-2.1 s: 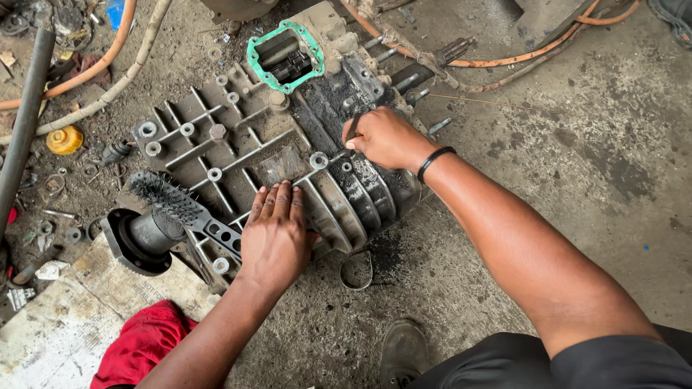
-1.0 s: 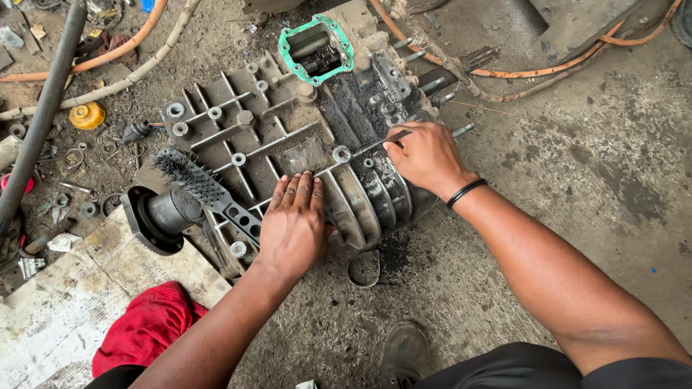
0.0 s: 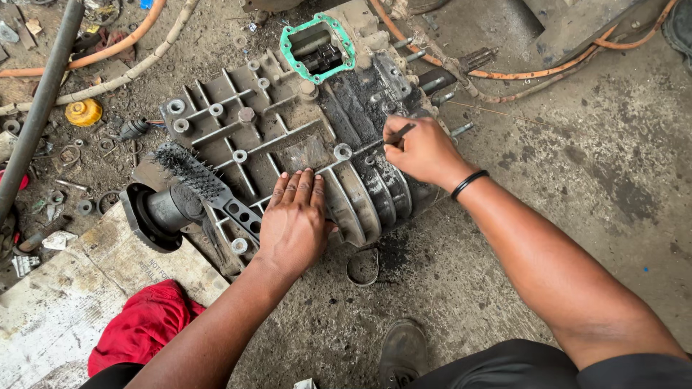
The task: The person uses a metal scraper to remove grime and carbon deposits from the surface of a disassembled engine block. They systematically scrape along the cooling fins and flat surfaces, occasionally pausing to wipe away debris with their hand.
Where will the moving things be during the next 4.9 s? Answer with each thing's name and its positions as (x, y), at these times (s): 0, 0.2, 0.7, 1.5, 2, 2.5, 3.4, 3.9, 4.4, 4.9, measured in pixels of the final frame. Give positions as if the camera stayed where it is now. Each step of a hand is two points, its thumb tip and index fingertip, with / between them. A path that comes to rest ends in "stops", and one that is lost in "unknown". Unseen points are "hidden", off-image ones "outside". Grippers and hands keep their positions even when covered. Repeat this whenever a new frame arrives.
thin flat metal scraper blade: (400, 134) (393, 145) (399, 141) (401, 165) (393, 165) (385, 164) (392, 152) (396, 145) (423, 142) (410, 125)
left hand: (333, 226)/(314, 176) (331, 225)/(315, 174) (331, 226)/(315, 175) (331, 221)/(316, 174) (333, 224)/(316, 175) (333, 227)/(316, 176) (322, 216)/(318, 171) stops
right hand: (389, 146)/(392, 142) (392, 149)/(395, 146) (385, 151)/(388, 150) (396, 165)/(394, 167) (398, 172)/(402, 184) (409, 166)/(404, 172) (406, 158)/(406, 172) (405, 154)/(406, 165) (398, 149)/(402, 151) (391, 139)/(397, 142)

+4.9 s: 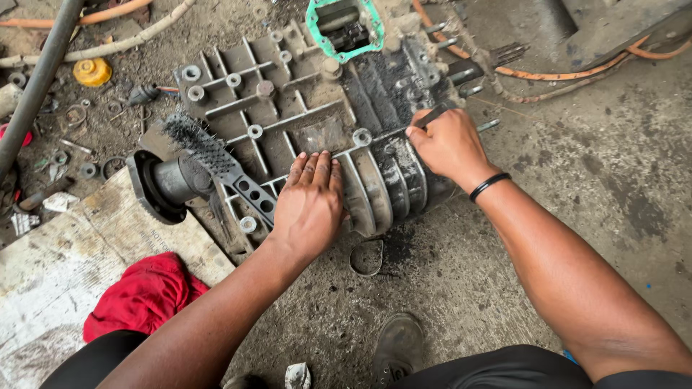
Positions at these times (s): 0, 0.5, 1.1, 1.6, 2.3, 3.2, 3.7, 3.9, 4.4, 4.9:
thin flat metal scraper blade: (430, 117) (423, 116) (416, 119) (424, 119) (407, 120) (425, 114) (417, 132) (412, 128) (410, 151) (435, 142)
left hand: (329, 200)/(332, 157) (334, 203)/(329, 156) (331, 201)/(328, 158) (327, 198)/(329, 158) (337, 209)/(330, 160) (329, 201)/(330, 159) (335, 206)/(329, 157) (337, 209)/(330, 158) stops
right hand: (410, 129)/(415, 133) (407, 133)/(408, 130) (403, 139)/(406, 140) (407, 128)/(412, 133) (396, 131)/(403, 140) (409, 129)/(411, 132) (407, 137)/(409, 132) (403, 134)/(406, 133) (409, 152)/(415, 156) (410, 155)/(413, 150)

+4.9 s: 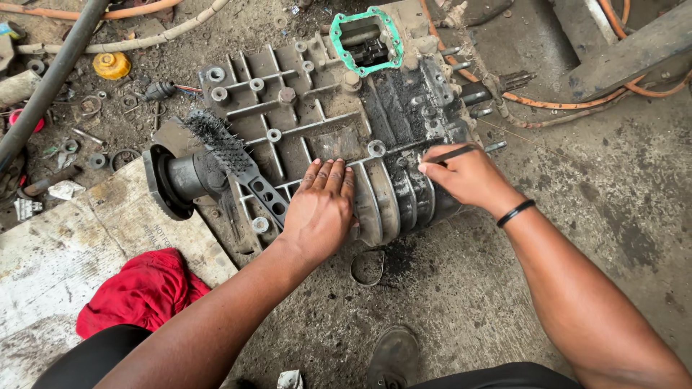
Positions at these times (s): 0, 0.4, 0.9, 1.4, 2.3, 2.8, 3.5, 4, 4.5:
thin flat metal scraper blade: (448, 156) (437, 157) (437, 167) (446, 186) (463, 220) (439, 251) (425, 210) stops
right hand: (423, 166)/(425, 162) (420, 159)/(422, 155) (430, 168)/(438, 168) (441, 185)/(448, 196) (442, 210)/(428, 190) (426, 226)/(416, 217) (425, 208)/(417, 227) (428, 219)/(423, 226) (424, 210)/(427, 223)

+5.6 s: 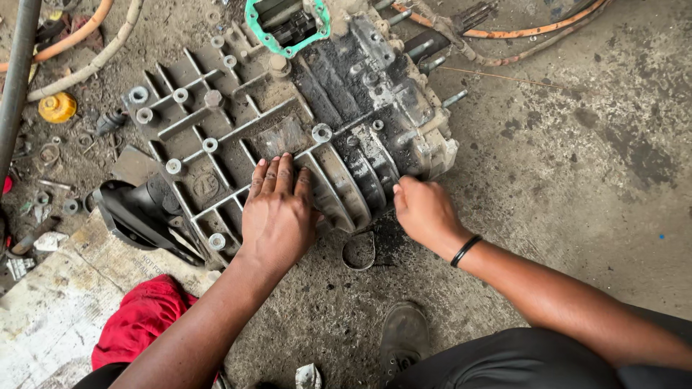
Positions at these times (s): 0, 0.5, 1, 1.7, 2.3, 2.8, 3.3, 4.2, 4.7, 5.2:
thin flat metal scraper blade: hidden hidden hidden hidden hidden hidden (402, 190) (406, 204) (408, 211) (395, 182)
right hand: (397, 189)/(401, 197) (409, 186)/(418, 198) (405, 188)/(415, 196) (407, 174)/(418, 185) (396, 173)/(408, 179) (405, 185)/(417, 200) (400, 190)/(404, 206) (420, 166)/(411, 190) (398, 191)/(393, 209) (392, 185)/(391, 205)

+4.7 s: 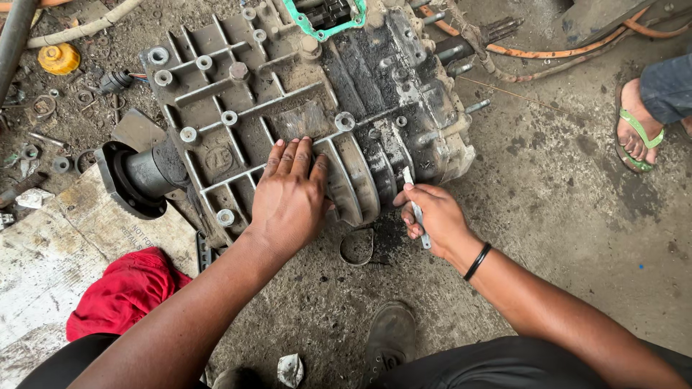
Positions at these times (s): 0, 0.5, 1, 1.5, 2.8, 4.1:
thin flat metal scraper blade: (416, 209) (407, 178) (407, 177) (418, 208) (421, 214) (413, 188)

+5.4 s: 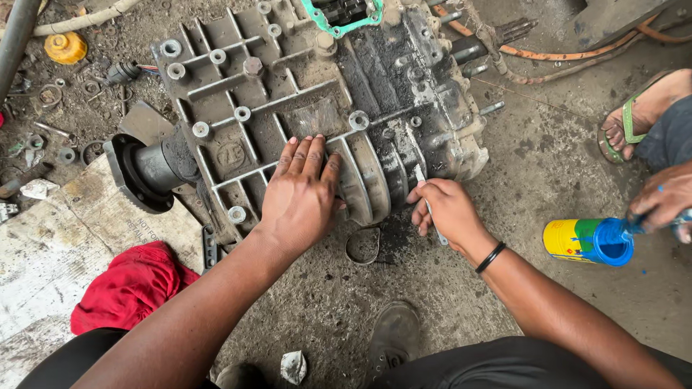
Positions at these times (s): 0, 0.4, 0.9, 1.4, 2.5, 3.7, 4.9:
thin flat metal scraper blade: (430, 204) (419, 176) (426, 187) (434, 198) hidden (430, 169) hidden
right hand: (422, 185)/(413, 202) (418, 184)/(414, 202) (448, 166)/(444, 182) (425, 189)/(411, 195) (422, 183)/(413, 193) (428, 181)/(423, 188) (425, 181)/(434, 181)

